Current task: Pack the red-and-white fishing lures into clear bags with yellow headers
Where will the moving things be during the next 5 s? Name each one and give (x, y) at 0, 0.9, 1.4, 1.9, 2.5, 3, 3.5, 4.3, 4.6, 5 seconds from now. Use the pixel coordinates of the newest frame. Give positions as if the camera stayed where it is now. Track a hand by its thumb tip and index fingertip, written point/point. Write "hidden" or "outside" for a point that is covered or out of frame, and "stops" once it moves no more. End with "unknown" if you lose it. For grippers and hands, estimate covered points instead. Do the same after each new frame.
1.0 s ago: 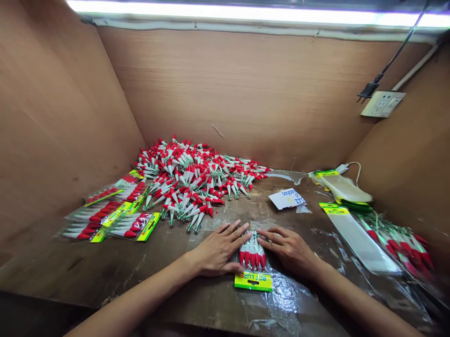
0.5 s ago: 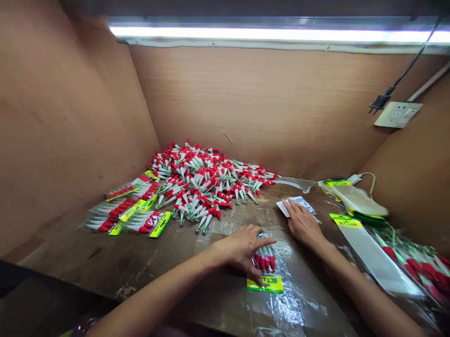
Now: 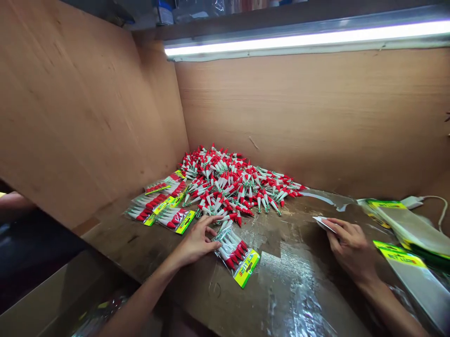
filled lure bag with yellow header: (236, 253) (156, 183) stops
white card sleeve with blue lettering: (327, 225) (276, 266) (276, 266) (276, 266) (279, 259) (279, 244) (270, 245) (271, 249) stops
red-and-white fishing lure: hidden hidden hidden hidden (269, 210) (295, 229) (281, 248) hidden hidden hidden
right hand: (329, 230)/(323, 221) (263, 216)/(261, 213) (216, 181)/(220, 184) (207, 183)/(211, 180) (271, 202)/(273, 204) (308, 235)/(308, 233) (285, 251)/(281, 251) (231, 187)/(231, 189) (234, 183)/(233, 185) (247, 187)/(248, 187)

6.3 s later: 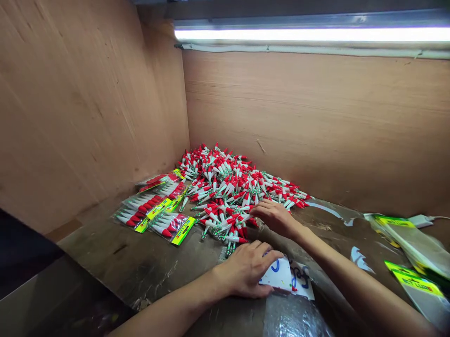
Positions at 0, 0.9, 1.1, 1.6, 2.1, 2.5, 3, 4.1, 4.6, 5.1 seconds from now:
white card sleeve with blue lettering: (285, 277) (285, 272) (284, 273) (286, 281) (283, 277) (283, 277) (283, 277) (287, 274) (289, 280) (292, 287)
red-and-white fishing lure: hidden hidden hidden hidden hidden hidden (271, 209) (299, 280) hidden hidden
red-and-white fishing lure: hidden hidden hidden hidden hidden hidden hidden hidden (256, 224) (308, 242)
left hand: (275, 295)/(286, 258) (276, 289)/(285, 251) (277, 294)/(285, 255) (282, 297)/(287, 256) (209, 224)/(217, 220) (202, 210)/(208, 208) (226, 202)/(227, 202) (276, 297)/(285, 258) (276, 306)/(282, 264) (278, 308)/(286, 267)
right hand: (257, 215)/(251, 216) (305, 277)/(299, 276) (298, 277)/(293, 279) (236, 221)/(236, 222) (233, 219)/(234, 221) (228, 212)/(229, 213) (273, 196)/(269, 194) (301, 277)/(296, 281) (266, 230)/(264, 227) (319, 242)/(315, 233)

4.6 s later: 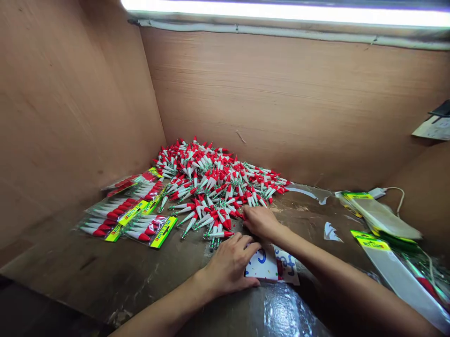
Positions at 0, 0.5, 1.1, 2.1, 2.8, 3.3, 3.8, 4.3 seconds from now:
white card sleeve with blue lettering: (269, 263) (271, 270) (270, 269) (276, 261) (276, 267) (279, 267) stops
red-and-white fishing lure: (238, 215) (285, 226) hidden hidden hidden hidden hidden hidden
red-and-white fishing lure: (254, 218) (254, 218) (254, 218) (295, 230) (283, 254) (288, 258) (294, 260) (293, 260)
left hand: (258, 289)/(262, 250) (260, 291)/(265, 252) (262, 291)/(268, 253) (262, 281)/(267, 245) (261, 283)/(269, 255) (260, 280)/(268, 249) stops
right hand: (247, 220)/(246, 217) (293, 225)/(290, 217) (285, 262)/(282, 264) (310, 230)/(304, 224) (288, 254)/(280, 245) (289, 251)/(284, 250) stops

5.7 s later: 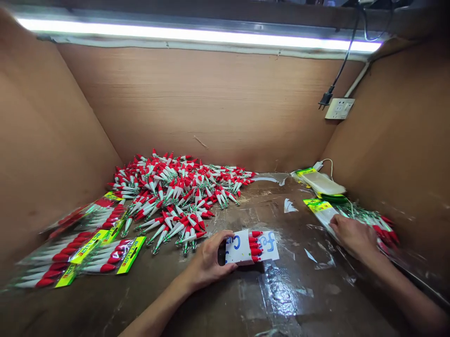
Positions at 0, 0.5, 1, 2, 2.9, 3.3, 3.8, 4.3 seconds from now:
white card sleeve with blue lettering: (250, 247) (253, 255) (251, 255) (254, 300) (251, 311) (248, 314) (253, 283) (253, 283)
left hand: (234, 266)/(236, 235) (236, 274)/(239, 236) (235, 275)/(238, 234) (221, 323)/(247, 256) (206, 326)/(248, 270) (200, 328)/(247, 271) (222, 305)/(241, 255) (227, 298)/(243, 254)
right hand: (331, 222)/(333, 226) (334, 223)/(334, 224) (330, 220)/(330, 216) (264, 280)/(267, 280) (274, 295)/(261, 290) (276, 307)/(271, 302) (259, 248)/(259, 253) (260, 257)/(257, 260)

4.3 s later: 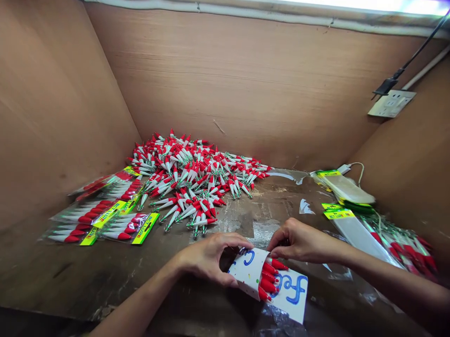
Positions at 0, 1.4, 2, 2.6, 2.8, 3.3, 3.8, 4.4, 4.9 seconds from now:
white card sleeve with blue lettering: (266, 281) (257, 252) (255, 249) (256, 252) (256, 252) (256, 252) (256, 252) (277, 245) (295, 249)
empty clear bag with yellow header: (355, 234) (355, 234) (356, 232) (285, 229) (271, 229) (258, 229) (250, 220) (245, 227) (251, 232)
left hand: (237, 289)/(256, 249) (234, 263)/(248, 232) (233, 257)/(248, 231) (264, 253)/(282, 237) (256, 230)/(254, 234) (250, 231)/(245, 237) (230, 207)/(235, 207) (228, 224)/(237, 221) (236, 232)/(247, 232)
right hand: (274, 256)/(269, 257) (320, 250)/(312, 246) (351, 245)/(359, 252) (309, 242)/(298, 240) (303, 234)/(281, 214) (278, 227)/(274, 229) (278, 220)/(274, 206) (285, 289)/(260, 265) (304, 265)/(303, 236)

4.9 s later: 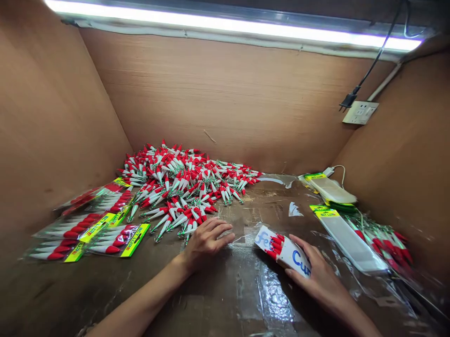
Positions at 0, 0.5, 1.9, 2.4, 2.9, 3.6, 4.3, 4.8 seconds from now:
white card sleeve with blue lettering: (284, 252) (264, 258) (276, 257) (275, 257) (272, 259) (265, 260) (285, 277) (282, 266)
empty clear bag with yellow header: (238, 236) (227, 242) (224, 243) (223, 245) (220, 251) (205, 264) (241, 230) (244, 233)
left hand: (226, 238)/(237, 237) (245, 280)/(245, 238) (248, 258)/(247, 258) (243, 251)/(243, 257) (249, 263)/(250, 265) (241, 249)/(242, 251) (250, 253)/(257, 251) (254, 264)/(263, 257)
right hand: (292, 267)/(291, 238) (278, 278)/(272, 238) (288, 273)/(283, 236) (287, 275)/(282, 238) (286, 277)/(276, 237) (276, 276)/(268, 238) (300, 296)/(294, 254) (291, 281)/(290, 247)

